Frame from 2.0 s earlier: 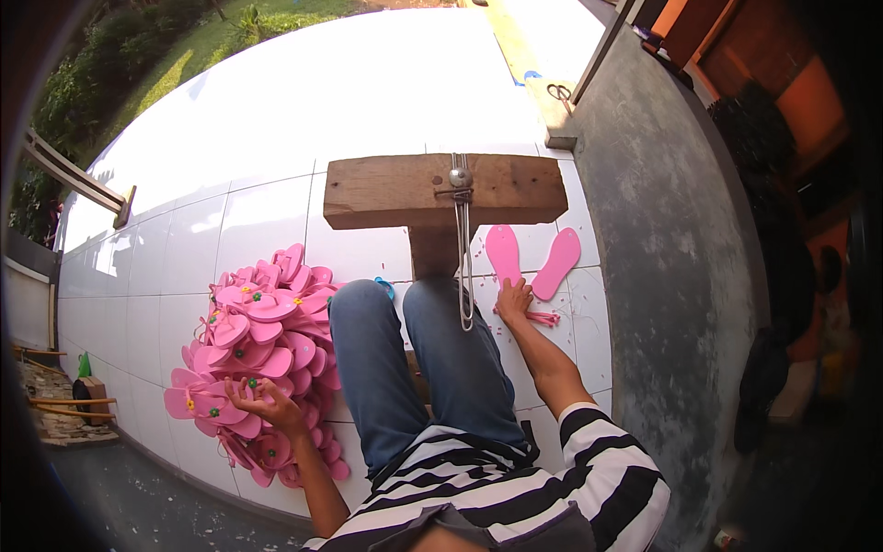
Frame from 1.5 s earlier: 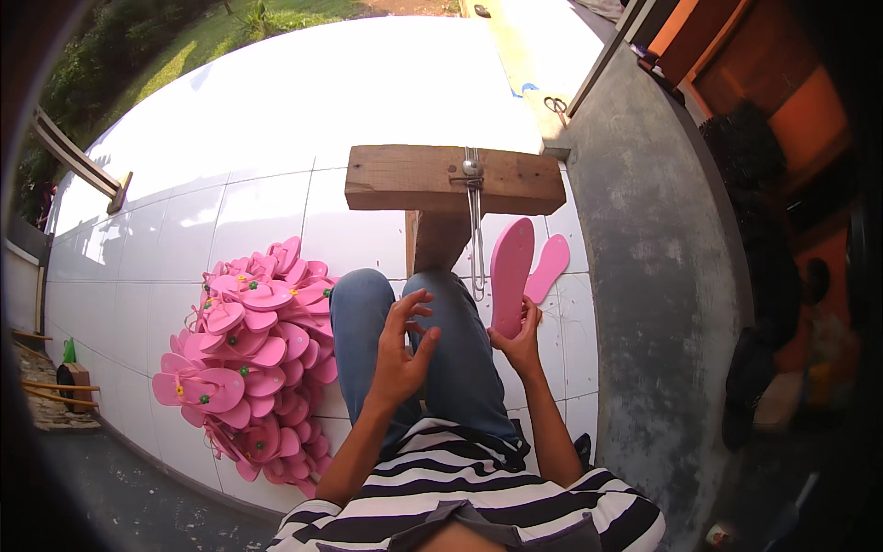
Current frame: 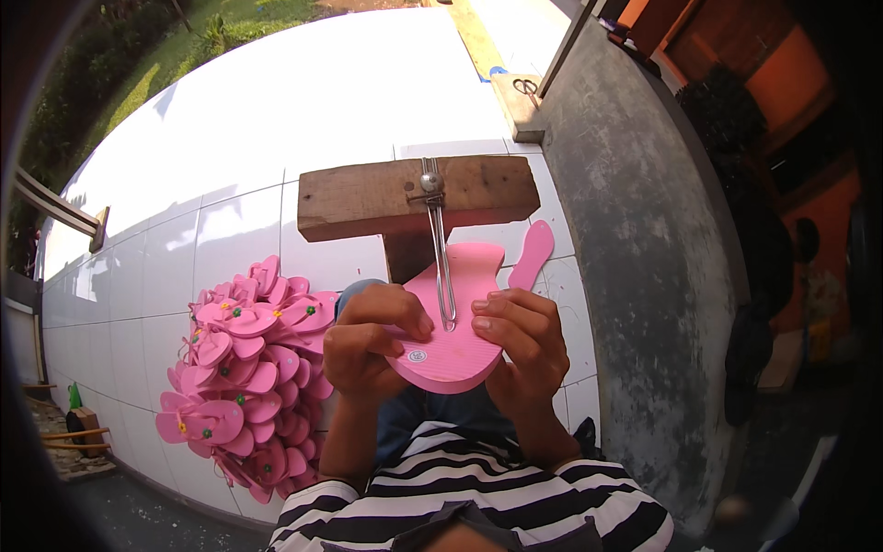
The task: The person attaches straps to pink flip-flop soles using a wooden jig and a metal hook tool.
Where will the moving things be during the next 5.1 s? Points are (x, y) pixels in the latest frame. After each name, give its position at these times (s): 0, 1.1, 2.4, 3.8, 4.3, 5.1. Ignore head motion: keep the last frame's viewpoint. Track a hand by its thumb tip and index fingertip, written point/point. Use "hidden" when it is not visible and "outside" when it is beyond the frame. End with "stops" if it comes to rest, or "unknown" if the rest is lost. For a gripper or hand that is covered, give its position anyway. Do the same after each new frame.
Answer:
pink flip-flop sole: (453, 317) (427, 235) (430, 243) (414, 230) stops
pink flip-flop sole: (531, 257) (549, 252) (507, 272) (452, 329) (448, 318) (449, 302)
left hand: (453, 353)/(393, 334) (430, 209)/(419, 157) (441, 213)/(425, 158) (426, 340)/(421, 331) (432, 321)/(407, 294) (437, 316)/(407, 289)
right hand: (466, 331)/(480, 320) (521, 232)/(529, 235) (487, 296)/(515, 282) (457, 338)/(493, 327) (447, 335)/(484, 281) (460, 319)/(491, 262)

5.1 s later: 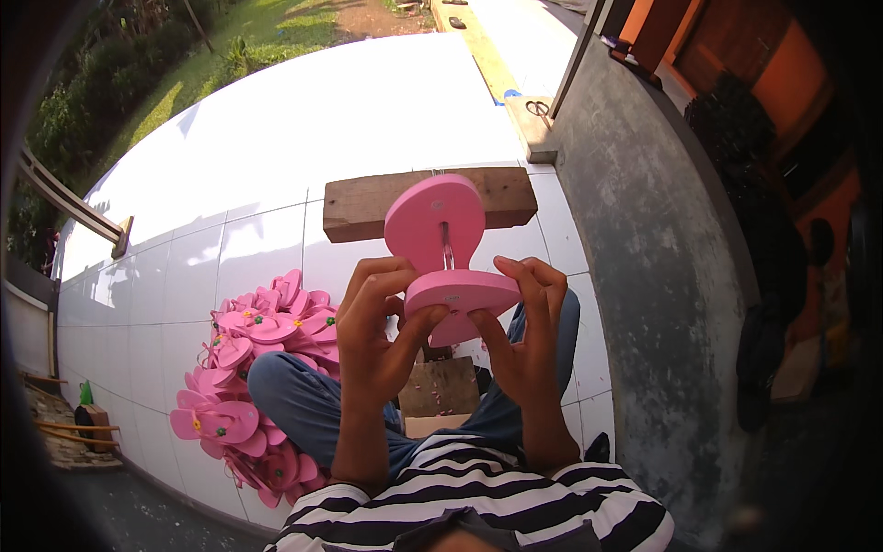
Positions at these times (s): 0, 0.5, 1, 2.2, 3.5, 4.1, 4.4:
pink flip-flop sole: (459, 301) (444, 245) stops
pink flip-flop strap: (502, 362) (502, 362) (502, 362) hidden (329, 330) stops
pink flip-flop strap: (500, 363) (500, 363) (500, 363) hidden (330, 334) (335, 330) (334, 327)
left hand: (446, 308)/(419, 282) (407, 221)/(352, 196) (423, 165)/(426, 176) (415, 152)/(412, 140) (341, 333)/(337, 330) (348, 331)/(341, 325) (346, 329)/(340, 322)
right hand: (469, 315)/(496, 261) (471, 234)/(525, 198) (464, 240)/(468, 230) (549, 329)/(547, 330) (387, 336)/(386, 316) (389, 327)/(382, 308) (377, 321)/(371, 307)

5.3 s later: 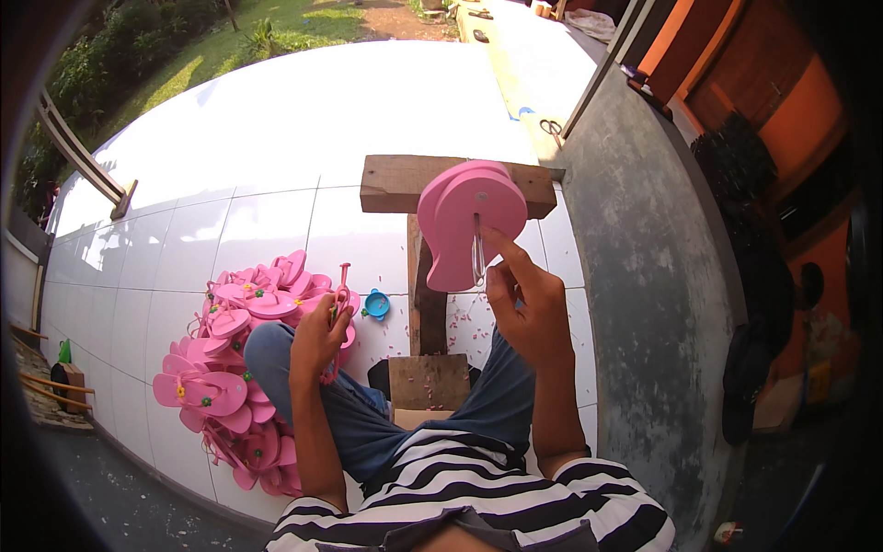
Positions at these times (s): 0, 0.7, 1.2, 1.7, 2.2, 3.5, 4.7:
pink flip-flop strap: (341, 304) (349, 303) (359, 302) (361, 300) (377, 319) (480, 400) (437, 358)
pink flip-flop strap: (338, 308) (346, 308) (356, 307) (358, 304) (369, 322) (428, 393) (436, 373)
left hand: (351, 309)/(345, 304) (358, 311)/(351, 307) (367, 309)/(360, 306) (367, 311)/(361, 308) (379, 318)/(386, 311) (416, 407)/(400, 397) (433, 334)/(445, 323)
right hand: (496, 276)/(484, 242) (509, 337)/(464, 285) (479, 295)/(476, 253) (430, 299)/(449, 272) (430, 338)/(430, 328) (507, 405)/(506, 417) (467, 322)/(461, 310)

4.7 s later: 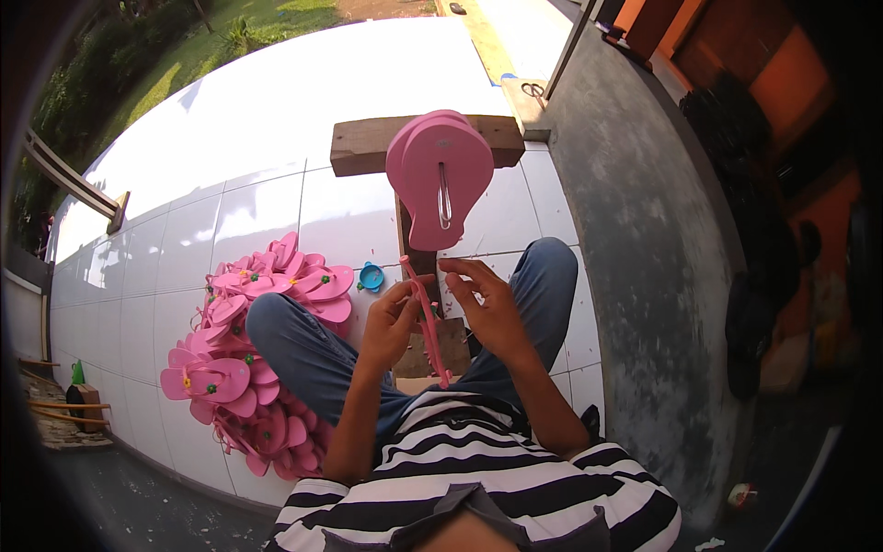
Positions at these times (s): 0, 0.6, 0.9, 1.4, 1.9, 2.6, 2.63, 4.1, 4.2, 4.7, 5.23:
pink flip-flop sole: (441, 182) (441, 182) (443, 182) (439, 184) (443, 194) (441, 195) (445, 199) (462, 284) (483, 439) (438, 301) (463, 302)
pink flip-flop strap: (426, 317) (482, 264) (456, 230) (461, 216) (519, 232) (506, 220) (507, 226) (455, 326) (471, 472) (447, 323) (439, 311)
pink flip-flop strap: (430, 335) (409, 325) (409, 325) (409, 325) (409, 325) (409, 325) (409, 325) (409, 325) (409, 325) hidden hidden
left hand: (421, 294)/(432, 282) (390, 259)/(395, 244) (406, 166)/(406, 133) (425, 157)/(429, 130) (432, 166)/(430, 143) (436, 182)/(437, 159) (437, 188)/(438, 165) (472, 296)/(455, 265) (474, 377)/(458, 347) (438, 313)/(418, 285) (423, 326)/(389, 299)
right hand: (451, 277)/(445, 267) (478, 234)/(468, 225) (463, 234)/(456, 225) (458, 213)/(456, 206) (460, 217)/(462, 208) (460, 214)/(461, 202) (462, 220)/(462, 208) (450, 300)/(439, 246) (478, 431)/(471, 409) (447, 335)/(458, 316) (503, 284)/(452, 276)

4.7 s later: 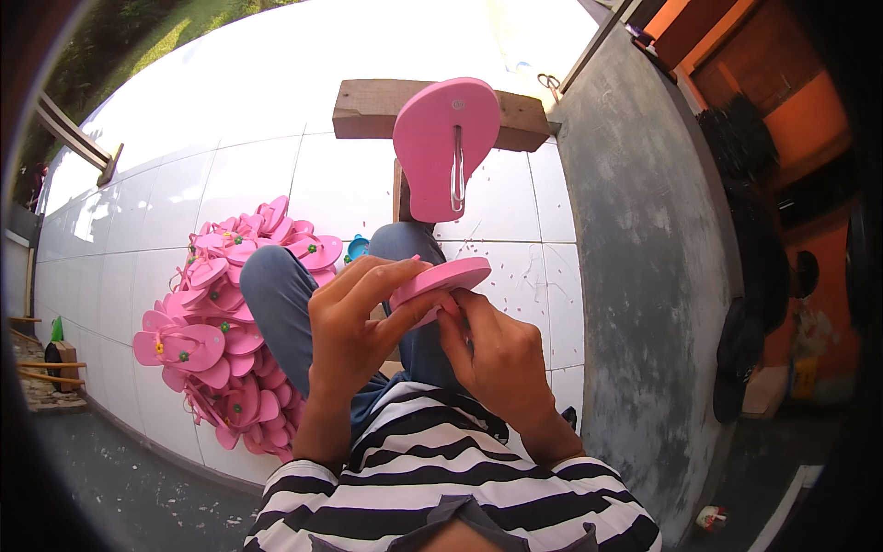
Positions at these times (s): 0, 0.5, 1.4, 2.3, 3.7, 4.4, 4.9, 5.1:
pink flip-flop sole: (439, 286) (466, 287) (480, 223) (475, 147) stops
pink flip-flop strap: (444, 310) (434, 295) (510, 198) (470, 272) (437, 255) (461, 251) (454, 225) (462, 243)
left hand: (437, 300)/(420, 266) (420, 313)/(386, 279) (442, 238)/(431, 213) (445, 312)/(453, 310) (441, 227)/(432, 203) (408, 135)/(410, 118) (466, 121)/(470, 91) (470, 138)/(467, 109)
right hand: (443, 324)/(457, 305) (505, 274)/(452, 260) (460, 246)/(491, 211) (509, 316)/(506, 302) (442, 270)/(449, 246) (459, 230)/(474, 217) (446, 241)/(464, 228) (449, 230)/(460, 218)

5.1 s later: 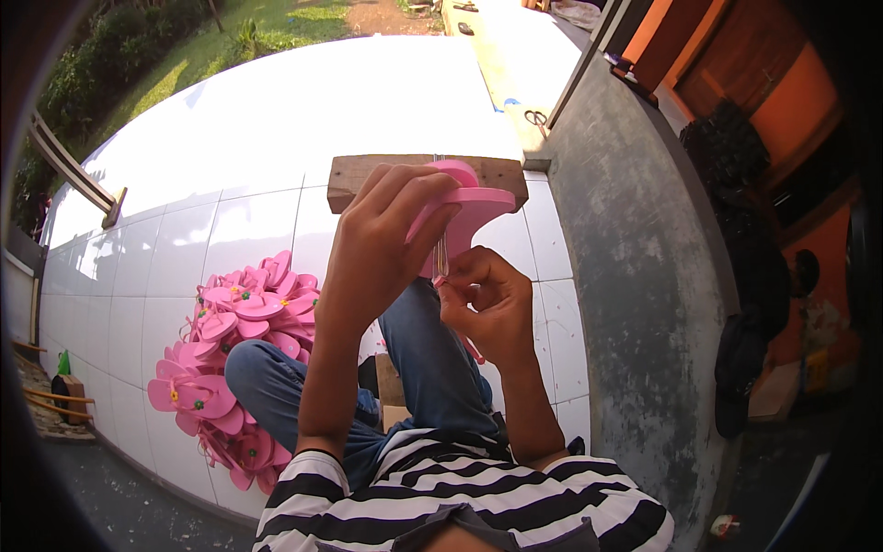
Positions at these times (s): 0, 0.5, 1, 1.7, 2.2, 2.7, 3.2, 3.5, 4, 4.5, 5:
pink flip-flop sole: (458, 221) (455, 245) (459, 241) (475, 319) (432, 374) (411, 364) (426, 319) (426, 308) (429, 302) (427, 260) (426, 220)
pink flip-flop strap: (453, 304) (458, 309) (444, 314) (430, 409) (393, 399) (430, 424) (413, 373) (409, 376) (402, 380) (394, 384) (413, 325)
left hand: (452, 211)/(446, 184) (440, 243)/(437, 218) (462, 208)/(475, 205) (483, 316)/(484, 309) (425, 339)/(419, 328) (396, 330)/(391, 311) (449, 341)/(410, 323) (455, 324)/(402, 304) (452, 306)/(407, 292) (454, 252)/(397, 205) (398, 313)/(392, 296)
right hand: (440, 292)/(449, 281) (464, 283)/(473, 262) (447, 245)/(451, 182) (457, 318)/(459, 282) (420, 381)/(434, 362) (420, 402)/(424, 394) (454, 324)/(445, 299) (456, 308)/(462, 286) (453, 305)/(464, 293) (455, 277)/(461, 266) (408, 332)/(417, 318)

